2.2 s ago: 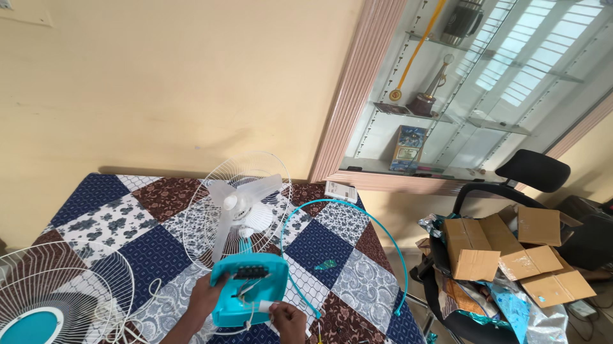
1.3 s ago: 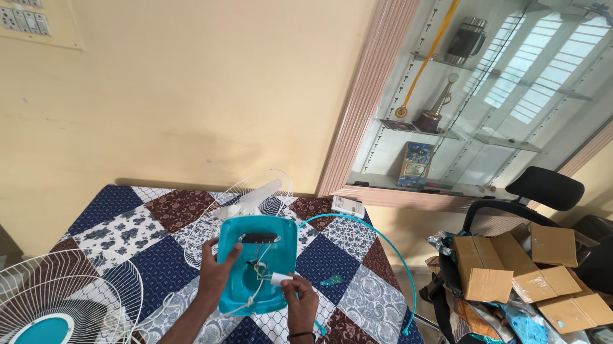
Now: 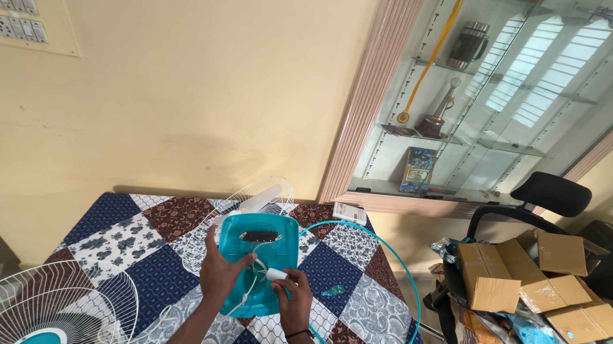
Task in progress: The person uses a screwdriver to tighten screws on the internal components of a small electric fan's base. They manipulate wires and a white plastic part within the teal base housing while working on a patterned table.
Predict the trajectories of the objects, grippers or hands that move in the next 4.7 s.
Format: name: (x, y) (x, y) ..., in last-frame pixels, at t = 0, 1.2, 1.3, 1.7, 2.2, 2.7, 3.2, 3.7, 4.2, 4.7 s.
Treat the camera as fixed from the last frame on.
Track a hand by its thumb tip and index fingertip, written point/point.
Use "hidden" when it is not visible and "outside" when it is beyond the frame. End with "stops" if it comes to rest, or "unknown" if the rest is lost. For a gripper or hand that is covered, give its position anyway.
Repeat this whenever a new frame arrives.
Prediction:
table fan with teal base: (259, 253) (259, 256) (259, 255) (256, 256) (255, 257) (258, 251) (264, 242) stops
white cylindrical capacitor: (276, 275) (272, 273) (269, 269) (262, 262) (266, 261) (269, 255) (272, 245) stops
left hand: (255, 258)/(213, 229) (253, 262)/(252, 207) (252, 261)/(252, 205) (249, 261)/(250, 204) (248, 259)/(249, 205) (253, 248)/(252, 208) (269, 263)/(270, 247) (266, 254)/(258, 246) (261, 253)/(253, 242) (257, 251)/(254, 240)
right hand: (272, 286)/(274, 283) (269, 281)/(270, 277) (266, 277)/(268, 271) (265, 268)/(264, 269) (293, 270)/(293, 270) (281, 275)/(283, 277) (283, 264)/(285, 266) (284, 263)/(286, 264) stops

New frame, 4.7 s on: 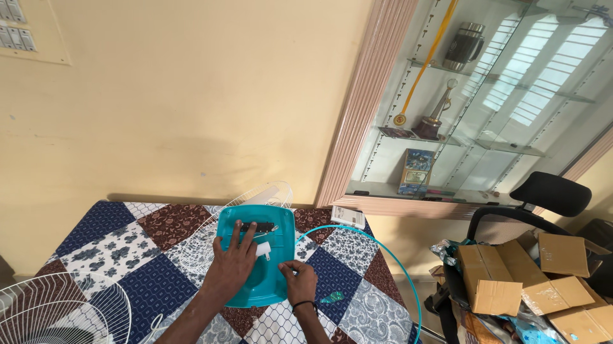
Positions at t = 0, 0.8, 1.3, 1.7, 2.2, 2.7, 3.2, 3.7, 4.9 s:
left hand: (252, 257)/(248, 247) (241, 254)/(248, 240) (240, 254)/(248, 239) (240, 255)/(249, 241) (234, 257)/(247, 242) (239, 258)/(252, 241) (245, 254)/(255, 239) (236, 254)/(253, 238) (239, 255)/(253, 240)
right hand: (280, 265)/(283, 265) (280, 266)/(283, 266) (266, 260)/(270, 260) (269, 261)/(273, 261) (263, 262)/(269, 263) (263, 263)/(269, 264) (280, 259)/(280, 255) (274, 263)/(276, 261) (265, 263)/(267, 259)

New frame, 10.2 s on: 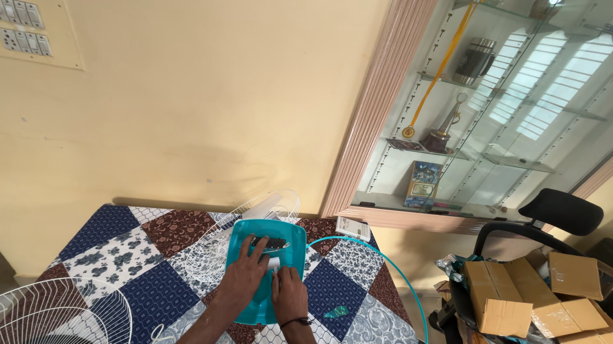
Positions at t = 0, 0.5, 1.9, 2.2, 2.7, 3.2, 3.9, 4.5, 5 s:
table fan with teal base: (269, 257) (269, 258) (269, 257) (269, 258) (270, 259) (270, 260) (265, 263) (260, 269) (257, 277)
white cylindrical capacitor: (274, 263) (274, 264) (274, 262) (273, 263) (275, 264) (275, 265) (267, 268) (265, 273) (263, 280)
left hand: (253, 269)/(260, 259) (252, 270)/(263, 259) (253, 269)/(262, 257) (256, 270)/(263, 257) (256, 270)/(264, 258) (256, 271)/(266, 258) (253, 276)/(251, 252) (256, 281)/(234, 269) (256, 288)/(219, 269)
right hand: (275, 274)/(280, 277) (271, 280)/(284, 284) (276, 277)/(283, 276) (278, 277)/(281, 279) (275, 273)/(280, 277) (289, 282)/(291, 280) (296, 291)/(286, 303) (292, 299)/(287, 300) outside

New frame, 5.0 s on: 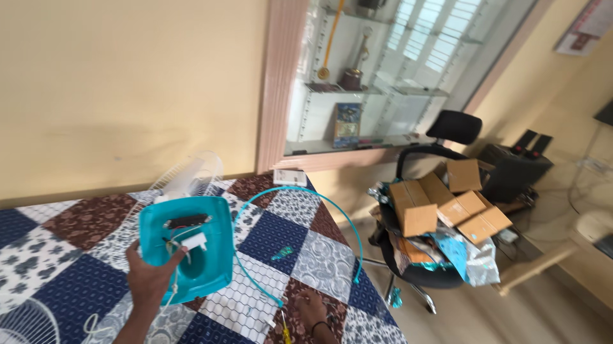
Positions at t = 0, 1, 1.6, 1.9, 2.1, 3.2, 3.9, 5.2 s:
yellow-handled screwdriver: (285, 332) (282, 327) (280, 279) (256, 249) (239, 249) (218, 254) (216, 251) (215, 249)
left hand: (186, 250)/(140, 243) (184, 251)/(150, 254) (185, 248)/(149, 245) (192, 245)/(147, 241) (194, 244)/(148, 240) (194, 239)/(155, 242) (195, 239)/(157, 244) (196, 241)/(164, 245)
right hand: (297, 297)/(297, 293) (290, 314)/(294, 305) (280, 285)/(284, 274) (263, 261)/(261, 247) (251, 264)/(247, 252) (224, 264)/(223, 251) (226, 264)/(221, 249) (229, 261)/(220, 248)

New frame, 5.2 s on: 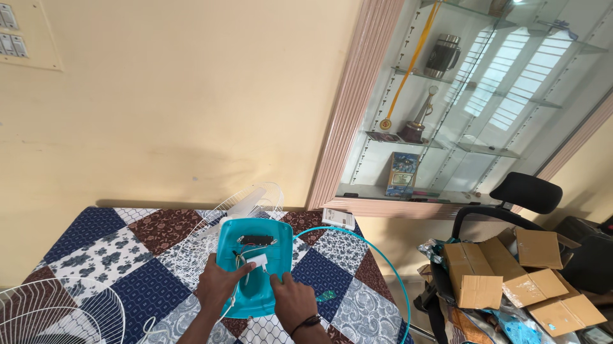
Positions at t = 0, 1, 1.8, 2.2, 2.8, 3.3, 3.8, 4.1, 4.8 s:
right hand: (281, 292)/(275, 278) (283, 291)/(283, 276) (278, 292)/(278, 276) (277, 292)/(277, 276) (282, 285)/(276, 269) (275, 275)/(279, 282) (285, 280)/(286, 280) stops

